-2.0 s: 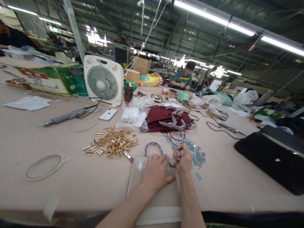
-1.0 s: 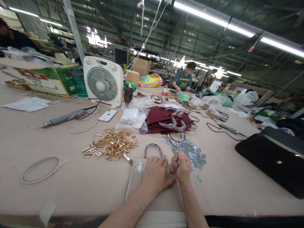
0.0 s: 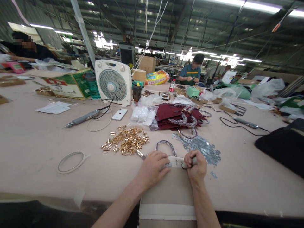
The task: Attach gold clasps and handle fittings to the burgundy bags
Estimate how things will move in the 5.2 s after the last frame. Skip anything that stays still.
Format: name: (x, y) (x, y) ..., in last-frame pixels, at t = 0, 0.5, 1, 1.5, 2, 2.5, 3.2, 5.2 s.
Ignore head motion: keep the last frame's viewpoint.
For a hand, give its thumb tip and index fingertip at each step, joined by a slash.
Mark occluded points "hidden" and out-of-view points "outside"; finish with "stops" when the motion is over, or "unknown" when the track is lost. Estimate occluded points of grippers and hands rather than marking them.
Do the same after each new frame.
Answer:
tape-wrapped cylindrical pressing tool: (190, 163) (181, 163) (174, 165) (169, 159) (177, 153) (168, 157) (173, 159) hidden
right hand: (198, 152)/(192, 158) (192, 152)/(185, 160) (183, 158)/(176, 166) (174, 147)/(168, 156) (183, 138)/(179, 146) (170, 142)/(167, 151) (177, 148)/(174, 158) unknown

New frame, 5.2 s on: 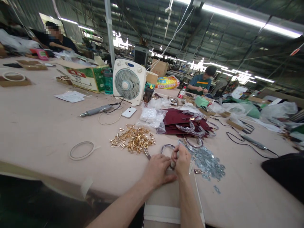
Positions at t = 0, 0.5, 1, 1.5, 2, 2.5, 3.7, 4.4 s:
tape-wrapped cylindrical pressing tool: hidden (175, 162) (175, 163) (181, 166) (184, 165) (174, 170) (169, 162) (160, 159)
left hand: (175, 179)/(174, 165) (175, 178)/(174, 167) (174, 178)/(173, 169) (173, 180)/(173, 162) (155, 165)/(159, 156) (156, 166)/(160, 159) (160, 174)/(162, 161) (160, 173)/(164, 163)

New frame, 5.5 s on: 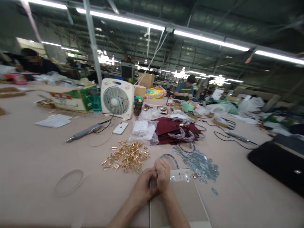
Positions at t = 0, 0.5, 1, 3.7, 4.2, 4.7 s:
tape-wrapped cylindrical pressing tool: (154, 177) (188, 196) (235, 195) hidden hidden hidden
roll of beige masking tape: (77, 222) hidden hidden outside outside outside
right hand: (157, 162)/(156, 174) (203, 177)/(194, 184) (236, 172)/(232, 173) outside outside unknown

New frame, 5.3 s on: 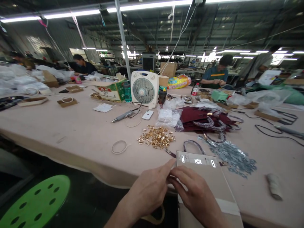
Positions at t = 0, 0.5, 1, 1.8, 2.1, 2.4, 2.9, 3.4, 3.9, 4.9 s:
roll of beige masking tape: (153, 213) (155, 212) (161, 185) (175, 183) (174, 182) (175, 179) (162, 205) (161, 207) (159, 206) (174, 187)
left hand: (166, 182)/(177, 161) (171, 178)/(174, 187) (170, 171)/(167, 177) (182, 173)/(181, 180) (180, 172)/(180, 178) (178, 174)/(180, 171) (176, 177)/(179, 161) (173, 182)/(179, 164) (177, 180)/(179, 183) (180, 174)/(178, 182)
right hand: (175, 179)/(168, 176) (177, 179)/(172, 182) (188, 205)/(187, 207) (216, 158)/(217, 162) (215, 161)/(214, 161) (211, 160)/(209, 156) (211, 154)/(210, 154) (178, 180)/(173, 176) (180, 178)/(177, 181) (205, 156)/(203, 159)

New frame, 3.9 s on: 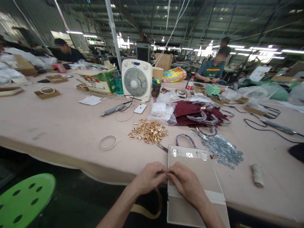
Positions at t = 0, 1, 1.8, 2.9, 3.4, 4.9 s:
roll of beige masking tape: (147, 204) (164, 183) (165, 181) (149, 203) (146, 205) (156, 190)
left hand: (167, 176)/(169, 178) (170, 169)/(168, 178) (170, 168)/(169, 176) (166, 173)/(169, 156) (167, 171)/(170, 170) (168, 169)/(168, 174)
right hand: (170, 174)/(167, 176) (196, 151)/(194, 153) (189, 153)/(188, 149) (173, 171)/(168, 166) (170, 170)/(167, 172) (177, 149)/(175, 151)

